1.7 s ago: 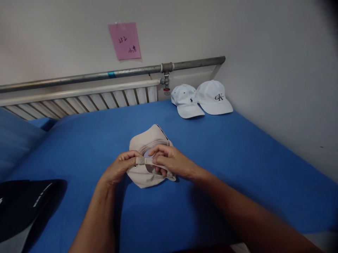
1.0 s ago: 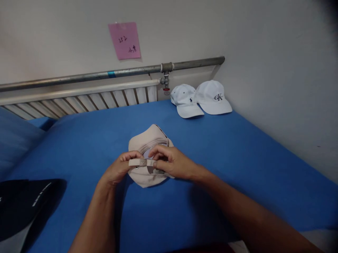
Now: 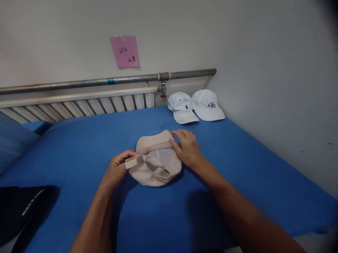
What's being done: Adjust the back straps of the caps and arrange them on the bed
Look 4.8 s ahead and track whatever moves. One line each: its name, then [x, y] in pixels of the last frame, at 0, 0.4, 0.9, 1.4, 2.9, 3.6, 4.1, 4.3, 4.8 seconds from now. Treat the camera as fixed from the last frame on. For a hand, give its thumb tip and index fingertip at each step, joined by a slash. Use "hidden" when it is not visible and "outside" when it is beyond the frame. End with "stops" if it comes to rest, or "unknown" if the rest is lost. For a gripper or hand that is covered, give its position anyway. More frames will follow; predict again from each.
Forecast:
beige baseball cap: [156, 159] [157, 157] [157, 157] [156, 158] [156, 157] [157, 157] [158, 157] [158, 162] [159, 165]
left hand: [138, 156]/[139, 158] [142, 164]/[143, 168] [144, 164]/[144, 171] [143, 166]/[146, 169] [144, 170]/[139, 172] [145, 172]/[137, 174] [144, 172]/[144, 161] [140, 172]/[139, 171] [146, 171]/[146, 171]
right hand: [172, 140]/[170, 135] [152, 165]/[149, 168] [151, 166]/[150, 169] [148, 171]/[147, 164] [148, 170]/[150, 172] [147, 169]/[153, 174] [152, 163]/[156, 165] [149, 166]/[153, 169] [146, 170]/[141, 166]

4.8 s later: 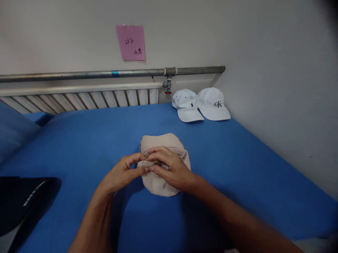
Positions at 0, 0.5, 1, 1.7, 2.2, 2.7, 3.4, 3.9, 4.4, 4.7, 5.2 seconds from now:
left hand: [150, 168]/[150, 168] [149, 167]/[153, 167] [149, 163]/[151, 151] [154, 161]/[151, 151] [158, 163]/[155, 153] [156, 163]/[154, 152] [157, 162]/[155, 154] [156, 163]/[153, 155] [157, 164]/[153, 158] stops
right hand: [151, 167]/[145, 163] [155, 162]/[156, 160] [161, 160]/[162, 156] [162, 159]/[165, 162] [163, 165]/[165, 168] [160, 164]/[161, 168] [161, 160]/[160, 161] [160, 169]/[160, 162] [158, 170]/[159, 166] [159, 168]/[158, 165] [162, 167]/[158, 159]

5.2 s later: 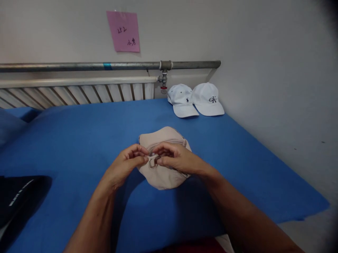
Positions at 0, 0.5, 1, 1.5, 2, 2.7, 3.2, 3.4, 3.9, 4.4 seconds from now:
beige baseball cap: [165, 157] [165, 158] [165, 157] [166, 157] [165, 157] [167, 156] [164, 155] [165, 155] [164, 155] [167, 165]
left hand: [148, 158]/[148, 154] [151, 165]/[150, 155] [149, 159]/[151, 158] [149, 168]/[151, 158] [146, 157]/[148, 150] [152, 166]/[153, 160] [154, 167]/[155, 165] [153, 170]/[150, 176] [157, 168]/[152, 172] [150, 176]/[151, 178]
right hand: [157, 161]/[152, 154] [157, 162]/[155, 160] [157, 164]/[156, 162] [158, 164]/[155, 163] [159, 164]/[155, 163] [162, 160]/[155, 159] [164, 161]/[156, 159] [163, 162]/[156, 160] [163, 165]/[161, 157] [169, 159]/[168, 156]

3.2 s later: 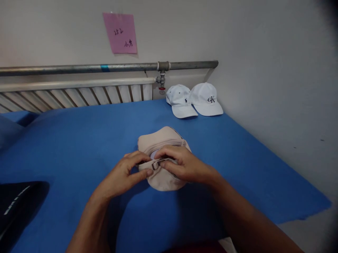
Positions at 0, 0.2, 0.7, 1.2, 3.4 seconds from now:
beige baseball cap: [164, 157] [164, 157] [164, 158] [167, 168] [132, 183]
left hand: [153, 170]/[155, 168] [152, 173]/[149, 179] [156, 171]/[152, 175] [149, 179]/[151, 182] unknown
right hand: [163, 164]/[155, 162] [162, 165]/[155, 163] [163, 167]/[160, 160] [168, 162]/[167, 159] [154, 160]/[159, 168]

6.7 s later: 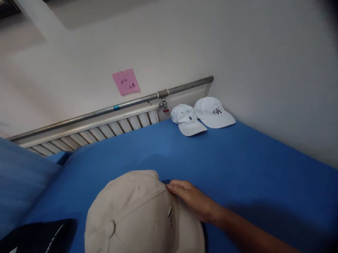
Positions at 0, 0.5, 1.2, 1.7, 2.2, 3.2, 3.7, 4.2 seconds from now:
beige baseball cap: [143, 218] [153, 186] [171, 192] [177, 206] [170, 205] [179, 196] [184, 203] [181, 197]
right hand: [165, 185]/[174, 196] [176, 168]/[172, 176] [190, 153]/[186, 155] [193, 159]/[183, 160] [181, 154]/[171, 156] [187, 156]/[174, 158] [188, 154]/[173, 161] [181, 155]/[177, 158]

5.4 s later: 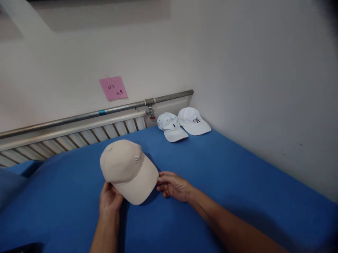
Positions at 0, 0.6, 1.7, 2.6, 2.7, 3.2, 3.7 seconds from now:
beige baseball cap: [128, 170] [140, 150] [148, 132] [139, 137] stops
black baseball cap: [24, 248] [24, 248] [24, 248] [24, 248] [24, 248] [24, 248] outside
left hand: [113, 177]/[111, 169] [118, 175]/[125, 169] [128, 170]/[134, 167] [131, 168]/[134, 168] [130, 170]/[132, 170] [73, 222]/[67, 214] outside/[1, 252]
right hand: [157, 179]/[158, 176] [157, 162]/[159, 161] [160, 141]/[157, 142] [157, 164]/[156, 161] [153, 171]/[151, 168] [150, 181]/[147, 181] [150, 183]/[148, 183]

